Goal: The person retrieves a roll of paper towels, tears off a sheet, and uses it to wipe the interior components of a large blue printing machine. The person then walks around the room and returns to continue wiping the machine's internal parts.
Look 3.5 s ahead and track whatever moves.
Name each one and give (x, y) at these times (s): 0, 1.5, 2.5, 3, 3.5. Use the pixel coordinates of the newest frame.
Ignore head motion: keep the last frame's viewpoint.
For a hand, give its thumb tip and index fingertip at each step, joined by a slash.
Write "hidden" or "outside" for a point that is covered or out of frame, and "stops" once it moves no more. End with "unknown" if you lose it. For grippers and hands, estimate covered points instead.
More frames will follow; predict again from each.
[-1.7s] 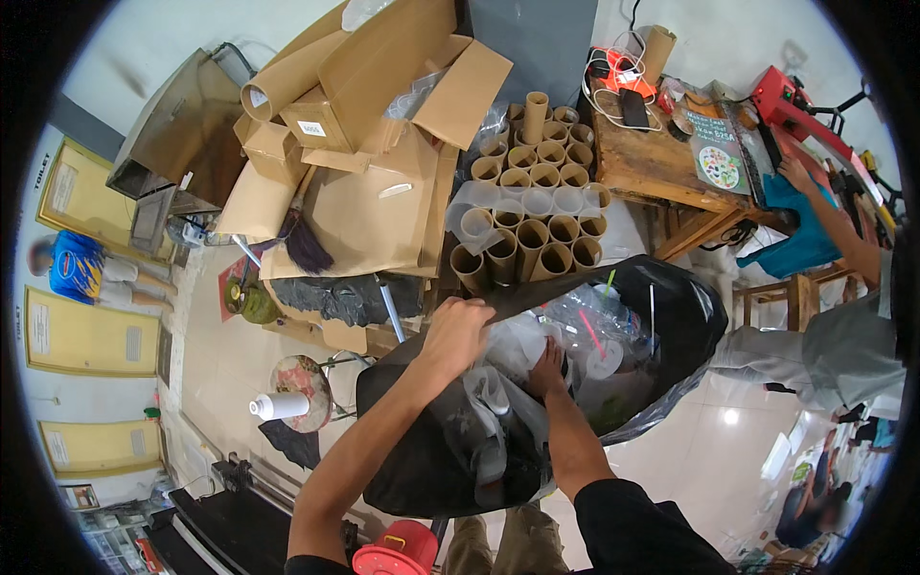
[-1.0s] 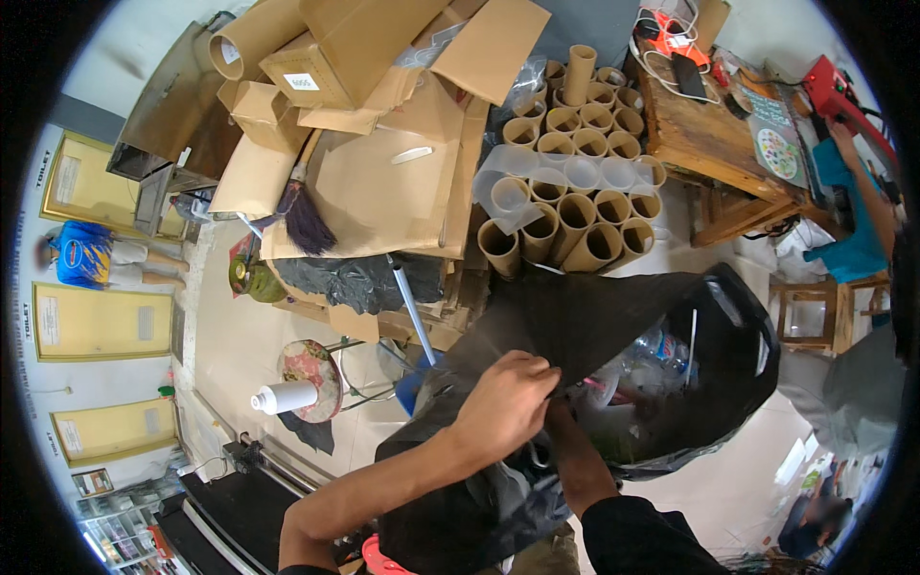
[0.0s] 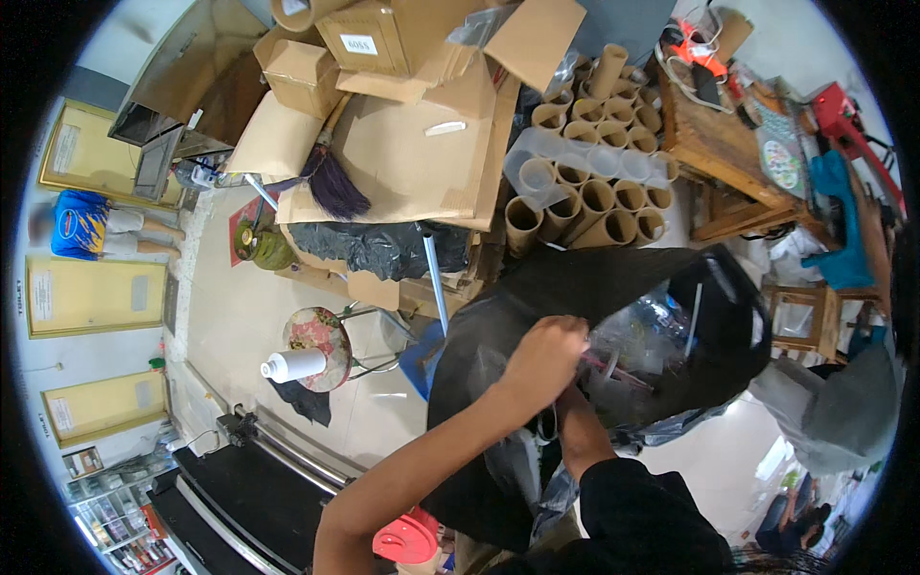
black trash bag: (589, 377) (614, 400) (585, 328) (579, 328) (597, 418)
crumpled clear plastic waste: (625, 359) (588, 338) (603, 323) (610, 323) (599, 340)
left hand: (584, 350)/(587, 323) (471, 524)/(465, 520) (461, 541)/(448, 530) (457, 530)/(450, 527) (461, 528)/(455, 510)
right hand: (524, 368)/(536, 338) (518, 370)/(532, 337) (484, 383)/(497, 366) (477, 379)/(488, 367) (517, 379)/(529, 370)

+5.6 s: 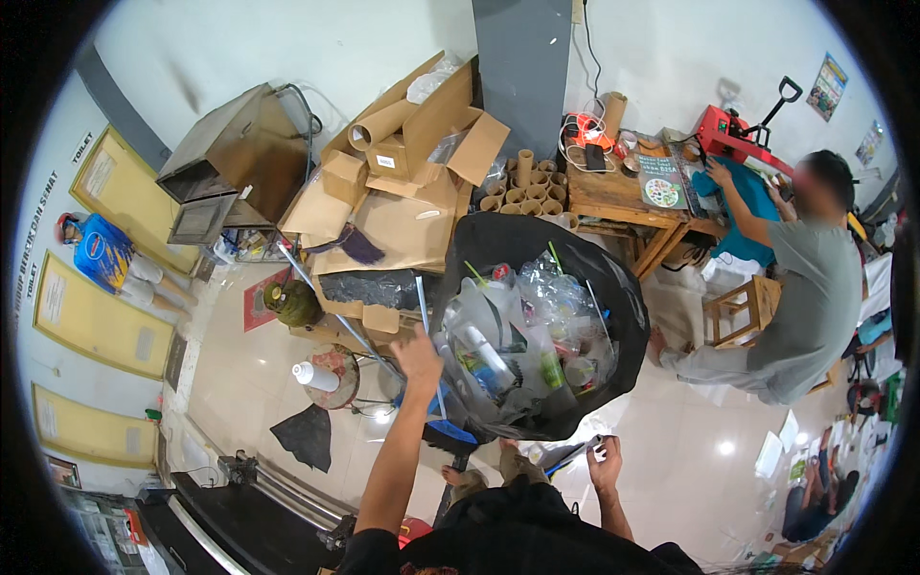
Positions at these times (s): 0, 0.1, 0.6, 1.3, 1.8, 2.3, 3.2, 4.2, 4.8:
blue broom with pale handle: (568, 457) (568, 449) (521, 459) stops
left hand: (441, 357)/(422, 339) (427, 357)/(399, 347) (452, 455)/(436, 450) (471, 423)/(490, 438) (569, 342)/(563, 321) (516, 230)/(549, 224) (292, 471)/(302, 473) (332, 388)/(316, 372) (323, 372)/(314, 358)
right hand: (594, 450)/(599, 441) (587, 440)/(593, 428) (620, 381)/(621, 378) (605, 325)/(524, 298) (607, 307)/(573, 283) (541, 256)/(530, 221) (240, 365)/(242, 368) (183, 316)/(199, 317) (284, 338)/(294, 334)

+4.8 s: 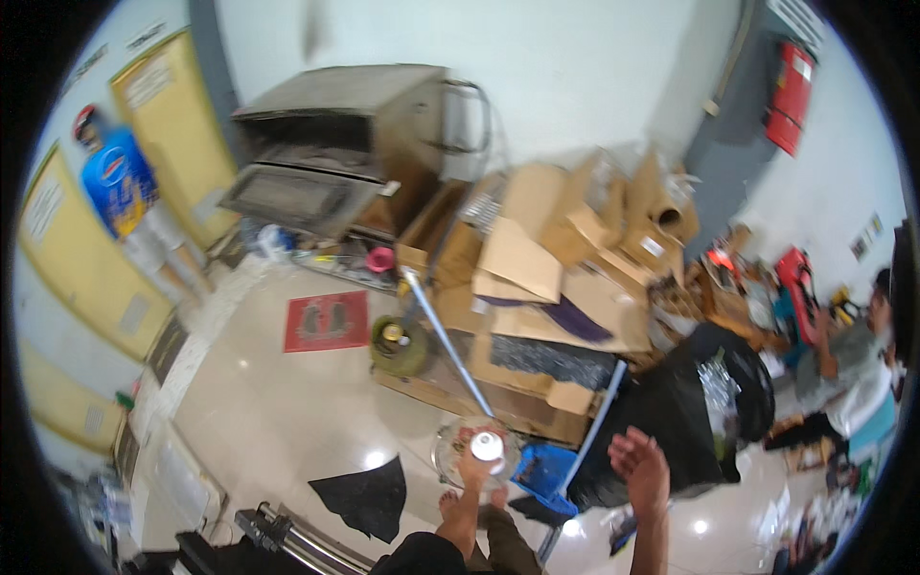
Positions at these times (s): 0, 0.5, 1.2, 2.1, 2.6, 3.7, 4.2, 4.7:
white plastic bottle: (487, 450) (548, 534) outside hidden hidden hidden hidden hidden
left hand: (503, 459)/(479, 440) (518, 484)/(512, 493) (556, 510)/(545, 509) unknown
right hand: (654, 441)/(630, 433) (579, 526)/(531, 510) outside unknown

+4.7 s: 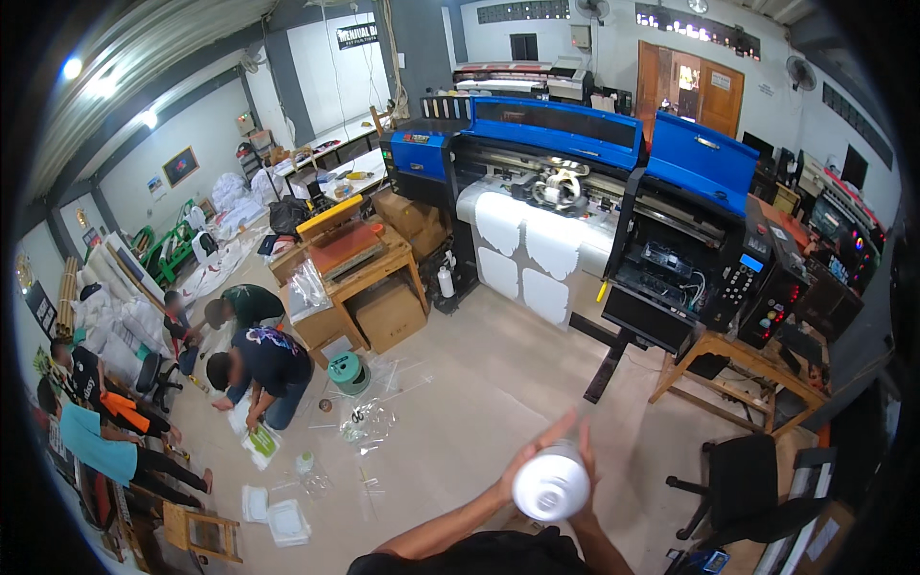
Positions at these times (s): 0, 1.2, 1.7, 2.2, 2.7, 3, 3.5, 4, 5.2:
white plastic bottle: (552, 484) (435, 332) hidden hidden hidden hidden (422, 294) (482, 252) (440, 264)
left hand: (532, 455)/(561, 409) (422, 322)/(435, 324) unknown
right hand: (593, 461)/(584, 435) (505, 326)/(512, 320) (589, 418)/(598, 425) (582, 368)/(581, 372) (593, 378)/(593, 378) (594, 376)/(593, 377) (561, 327)/(559, 327) (496, 233)/(486, 238) (442, 242)/(434, 226)

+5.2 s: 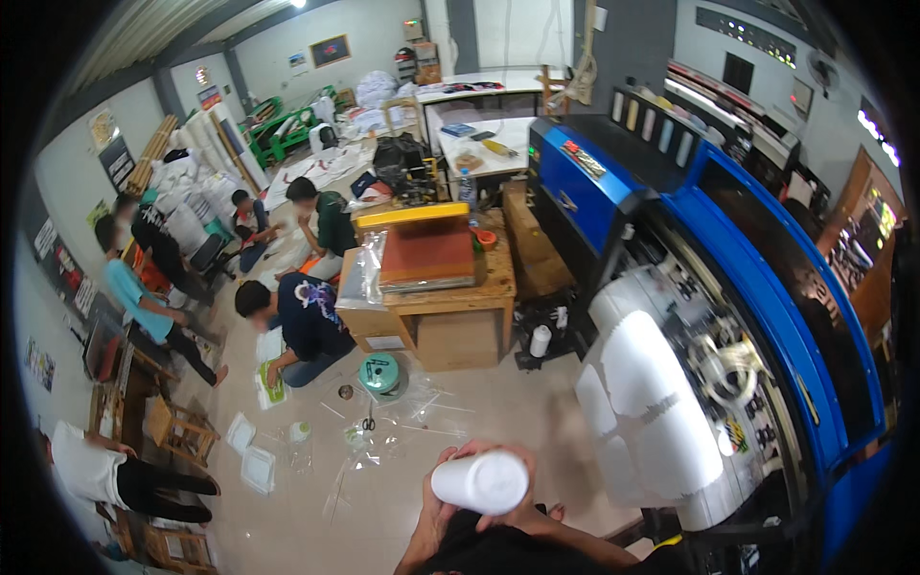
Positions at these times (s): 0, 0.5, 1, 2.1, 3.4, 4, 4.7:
white plastic bottle: (480, 482) (502, 423) (540, 462) (507, 481) hidden hidden hidden
left hand: (442, 460)/(455, 451) (459, 453)/(480, 452) (499, 491)/(506, 464) (513, 469)/(541, 471) unknown
right hand: (477, 515)/(498, 449) (513, 416)/(517, 404) (570, 475)/(534, 434) (495, 508)/(530, 489) unknown

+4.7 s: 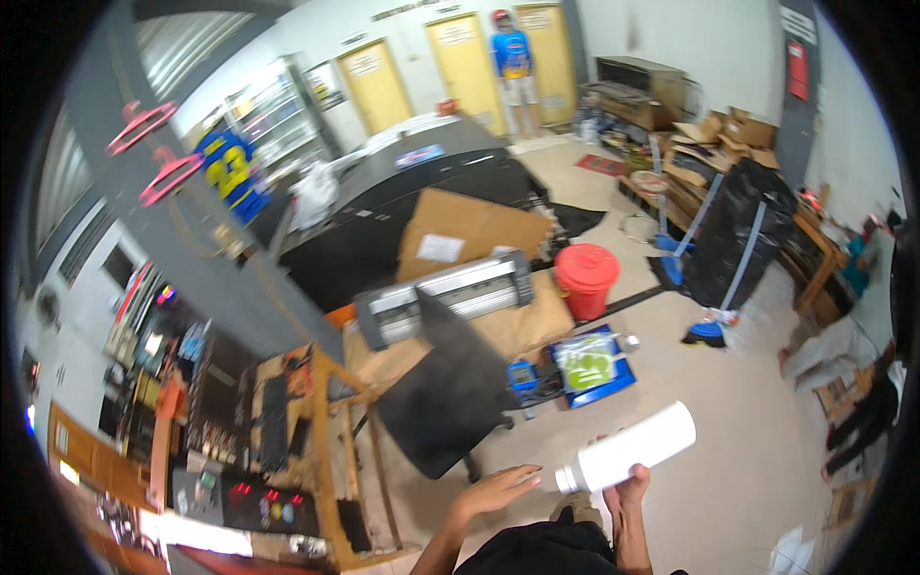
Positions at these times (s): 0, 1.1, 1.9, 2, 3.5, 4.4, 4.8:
white plastic bottle: (630, 447) (740, 214) (630, 118) (626, 116) (483, 66) (422, 86) (390, 92)
left hand: (533, 479)/(535, 470) (641, 283)/(637, 289) (604, 219)/(604, 231) (598, 206)/(597, 217) (478, 65)/(473, 70) (422, 84)/(421, 88) (392, 89)/(386, 95)
right hand: (654, 464)/(616, 438) (751, 206)/(732, 207) (641, 109)/(630, 117) (636, 107)/(625, 115) (480, 64)/(477, 67) (428, 80)/(425, 84) (400, 108)/(399, 110)

